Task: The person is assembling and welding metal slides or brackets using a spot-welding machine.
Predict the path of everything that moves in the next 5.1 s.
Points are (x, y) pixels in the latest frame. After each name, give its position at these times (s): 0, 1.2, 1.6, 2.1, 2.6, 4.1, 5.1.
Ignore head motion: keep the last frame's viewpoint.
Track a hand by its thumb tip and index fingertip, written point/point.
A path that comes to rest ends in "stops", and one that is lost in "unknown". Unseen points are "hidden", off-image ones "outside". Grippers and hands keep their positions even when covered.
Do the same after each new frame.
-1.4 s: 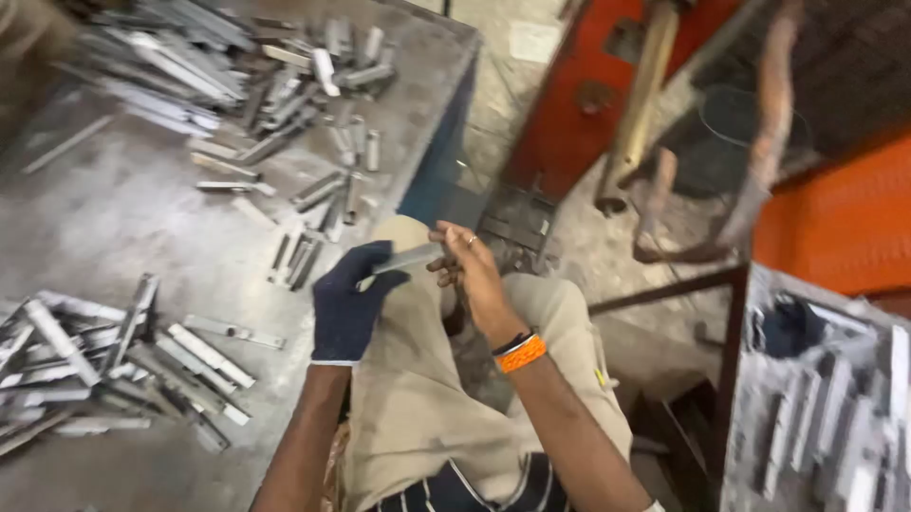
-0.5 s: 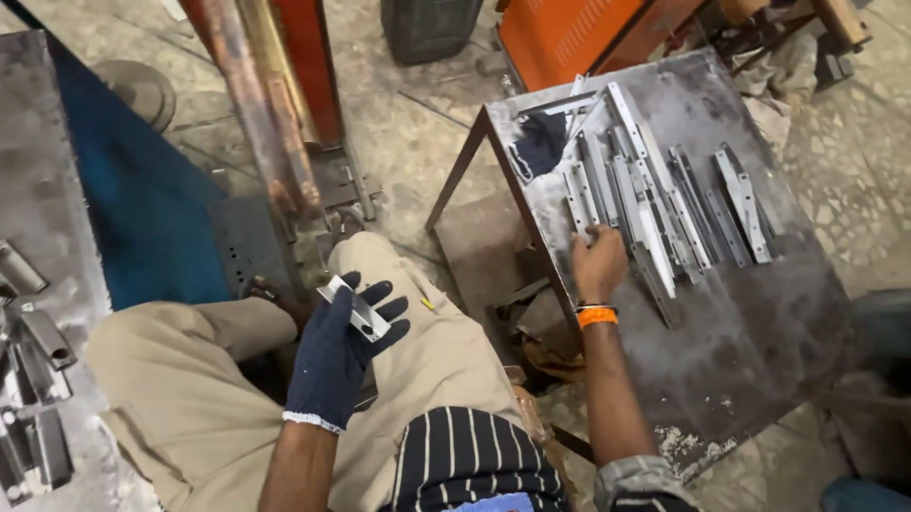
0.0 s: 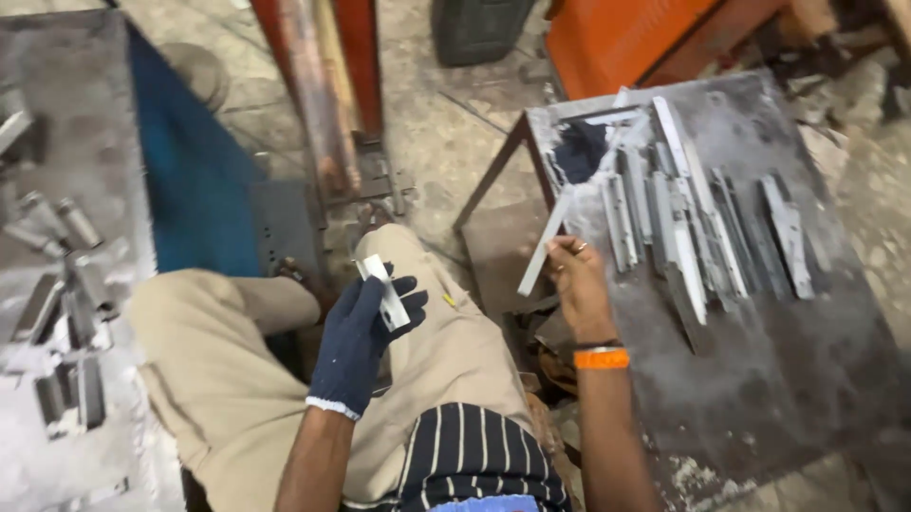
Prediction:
short metal channel bracket: (384, 293) (327, 286) (337, 282) (339, 280) (323, 277) (372, 229) (338, 156)
long metal slide strip: (545, 245) (277, 288) (293, 283) (302, 276) (298, 283) (363, 225) (332, 155)
left hand: (373, 280)/(392, 267) (298, 295)/(315, 270) (311, 297)/(321, 271) (317, 296)/(325, 271) (299, 290)/(326, 272) (350, 230)/(378, 227) (357, 254)/(301, 186)
right hand: (552, 245)/(552, 242) (336, 329)/(326, 281) (343, 322)/(337, 279) (344, 322)/(340, 279) (334, 341)/(325, 281) (379, 293)/(382, 227) (350, 237)/(353, 174)

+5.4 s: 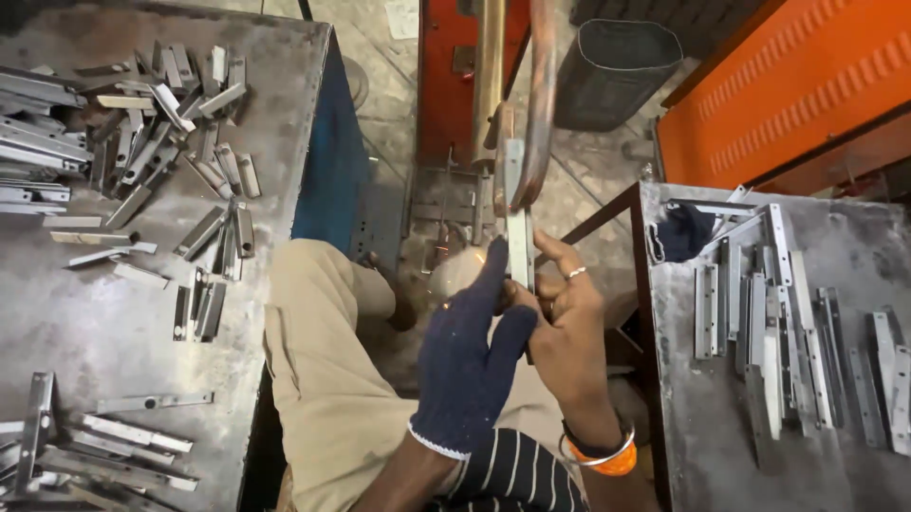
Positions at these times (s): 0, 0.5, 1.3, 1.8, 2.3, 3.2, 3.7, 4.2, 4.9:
short metal channel bracket: (511, 220) (245, 285) (103, 423) hidden hidden hidden hidden hidden hidden
long metal slide strip: (518, 213) (247, 279) (103, 418) hidden hidden hidden hidden hidden hidden
short metal channel bracket: (181, 313) (181, 313) (142, 319) (412, 280) (511, 311) (493, 308) (448, 298) (432, 289) (444, 276)
long metal slide strip: hidden hidden (696, 308) (696, 308) (696, 308) (715, 304) (470, 277) (448, 289) (454, 267)
left hand: (524, 314)/(493, 244) (268, 299)/(278, 295) (133, 334)/(129, 344) (378, 293)/(380, 293) (525, 315)/(522, 295) (486, 293)/(501, 283) (455, 289)/(462, 280) (441, 284)/(452, 273) (438, 287)/(450, 267)
right hand: (508, 284)/(527, 231) (346, 341)/(349, 325) (340, 359)/(335, 342) (439, 285)/(437, 271) (613, 281)/(611, 292) (729, 328)/(736, 331) (497, 325)/(501, 293) (459, 318)/(457, 291) (462, 324)/(466, 296)

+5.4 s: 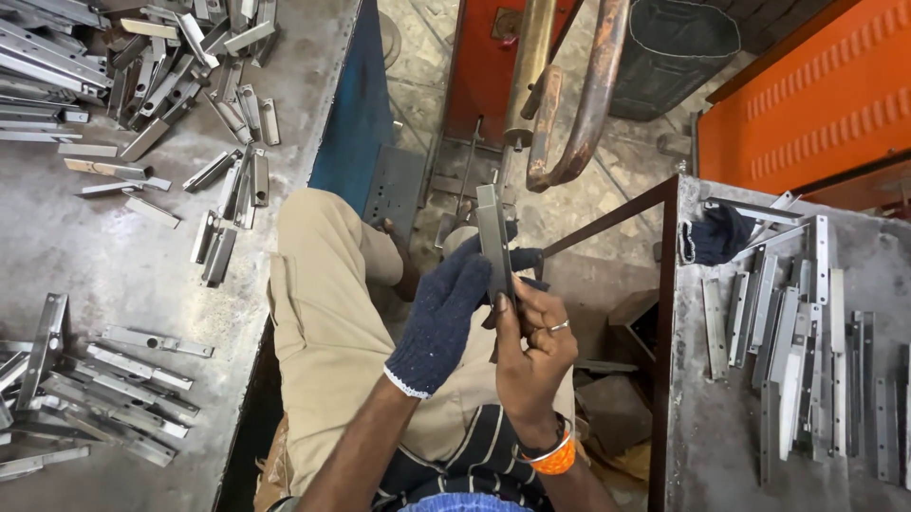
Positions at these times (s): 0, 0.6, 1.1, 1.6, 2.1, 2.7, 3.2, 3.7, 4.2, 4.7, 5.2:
short metal channel bracket: (488, 253) (487, 258) (478, 250) (506, 254) (546, 214) (554, 194) (564, 129) (548, 204) (454, 178) (550, 200) (560, 202)
long metal slide strip: (495, 249) (494, 248) (488, 252) (513, 252) (554, 213) (561, 199) (569, 129) (555, 202) (465, 182) (558, 199) (567, 204)
left hand: (482, 269)/(492, 250) (479, 262)/(493, 247) (475, 254)/(502, 243) (501, 264)/(526, 252) (545, 216)/(575, 216) (551, 189)/(564, 196) (566, 219)/(549, 150) (554, 294)/(533, 232) (435, 211)/(469, 204) (525, 238)/(551, 242) (538, 228)/(560, 244)
right hand: (502, 303)/(514, 280) (501, 304)/(511, 279) (493, 309)/(500, 277) (512, 305)/(521, 294) (551, 265)/(566, 256) (554, 272)/(577, 214) (557, 210)/(580, 158) (550, 272)/(571, 225) (478, 258)/(492, 212) (540, 274)/(563, 236) (555, 276)/(575, 243)

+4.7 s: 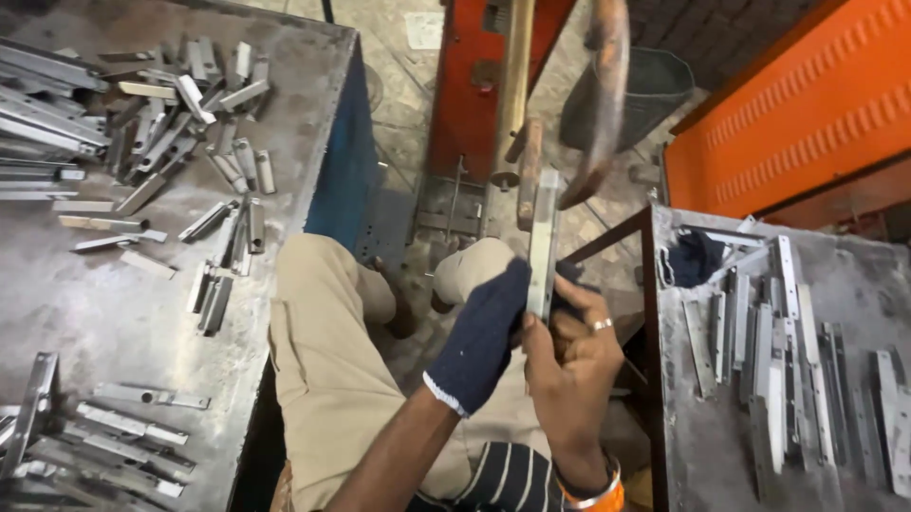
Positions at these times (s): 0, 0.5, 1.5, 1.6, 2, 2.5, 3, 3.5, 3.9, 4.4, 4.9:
short metal channel bracket: (537, 245) (546, 246) (60, 440) hidden hidden hidden hidden hidden hidden hidden hidden
long metal slide strip: (544, 243) (553, 247) (66, 433) hidden hidden hidden hidden hidden hidden hidden hidden
short metal channel bracket: (199, 287) (199, 287) (199, 287) (199, 287) (203, 270) (429, 256) (536, 302) (566, 319) (558, 319) (553, 309) (507, 299)
long metal slide strip: hidden hidden hidden hidden hidden (734, 344) (734, 344) (748, 338) (749, 338) (553, 293) (522, 301)
left hand: (514, 281)/(539, 283) (526, 269)/(548, 284) (104, 433)/(67, 450) (133, 388)/(114, 390) (200, 277)/(191, 281) (426, 282)/(406, 257) (551, 311)/(551, 306) (574, 312)/(580, 296) (564, 311)/(573, 300) (553, 325)/(557, 324) (507, 301)/(523, 256)
right hand: (530, 317)/(550, 280) (545, 318)/(562, 285) (347, 374)/(345, 351) (352, 370)/(350, 347) (396, 343)/(394, 324) (448, 274)/(453, 253) (626, 310)/(623, 312) (719, 370)/(724, 375) (748, 366)/(752, 369) (578, 324)/(569, 309) (519, 318)/(517, 294)

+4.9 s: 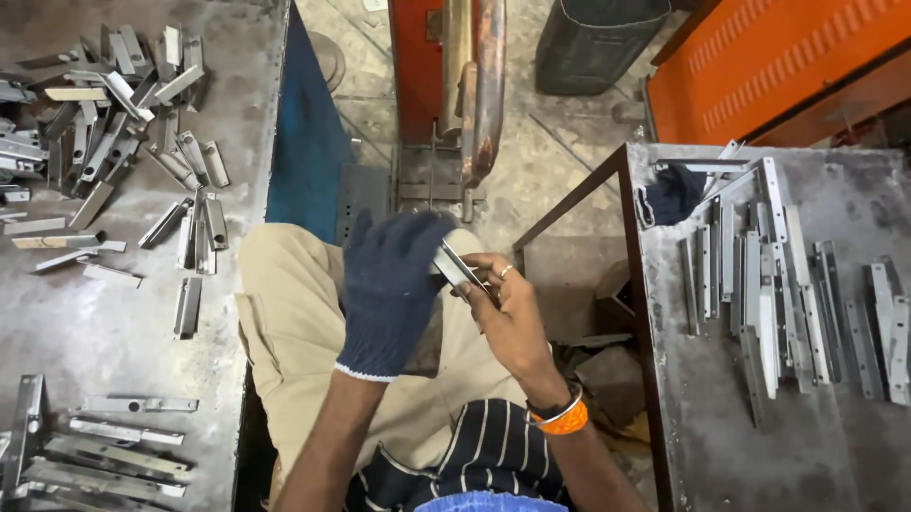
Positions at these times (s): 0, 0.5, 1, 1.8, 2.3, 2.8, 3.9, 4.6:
short metal channel bracket: (450, 269) (395, 242) (419, 240) (428, 235) (432, 233) (426, 234) (490, 224) (478, 152)
long metal slide strip: (464, 269) (406, 236) (432, 235) (441, 230) (444, 228) (437, 229) (498, 221) (487, 150)
left hand: (442, 270)/(446, 221) (402, 250)/(419, 233) (418, 255)/(436, 242) (426, 247)/(445, 241) (431, 247)/(450, 247) (424, 240)/(439, 249) (488, 228)/(518, 224) (473, 220)/(460, 175)
right hand: (466, 287)/(462, 263) (431, 290)/(422, 247) (447, 283)/(450, 255) (454, 280)/(458, 252) (457, 280)/(462, 250) (452, 291)/(452, 245) (511, 270)/(512, 248) (484, 224)/(499, 168)

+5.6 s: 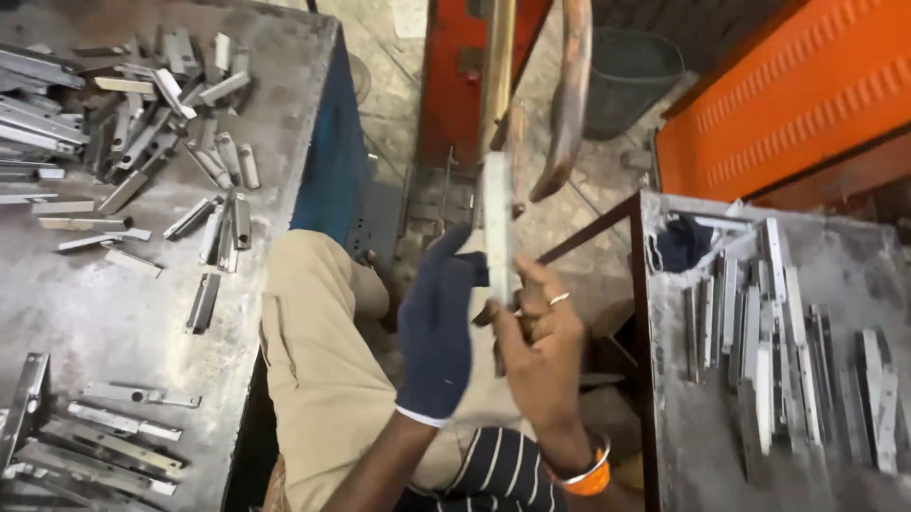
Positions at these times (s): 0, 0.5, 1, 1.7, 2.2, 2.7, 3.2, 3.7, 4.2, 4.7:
short metal channel bracket: (490, 232) (182, 327) (111, 365) stops
long metal slide strip: (498, 230) (187, 320) (112, 363) stops
short metal channel bracket: (204, 302) (204, 302) (204, 302) (160, 276) (424, 286) (508, 338) (504, 335) (479, 311) (471, 288) (479, 288)
long metal slide strip: (692, 334) (692, 334) (692, 334) (692, 334) (692, 334) (715, 333) (670, 329) (515, 296) (484, 287) (489, 287)
left hand: (462, 268)/(463, 232) (199, 335)/(188, 338) (179, 329)/(154, 325) (152, 296)/(158, 303) (389, 284)/(404, 285) (511, 321)/(528, 316) (510, 316)/(530, 317) (469, 299)/(490, 296) (469, 285)/(490, 277) (480, 289)/(489, 290)
right hand: (494, 307)/(513, 259) (338, 370)/(333, 346) (297, 353)/(288, 341) (321, 336)/(315, 326) (459, 286)/(454, 294) (672, 333)/(668, 332) (668, 334)/(667, 333) (519, 328)/(523, 313) (493, 341)/(495, 302) (500, 337)/(505, 307)

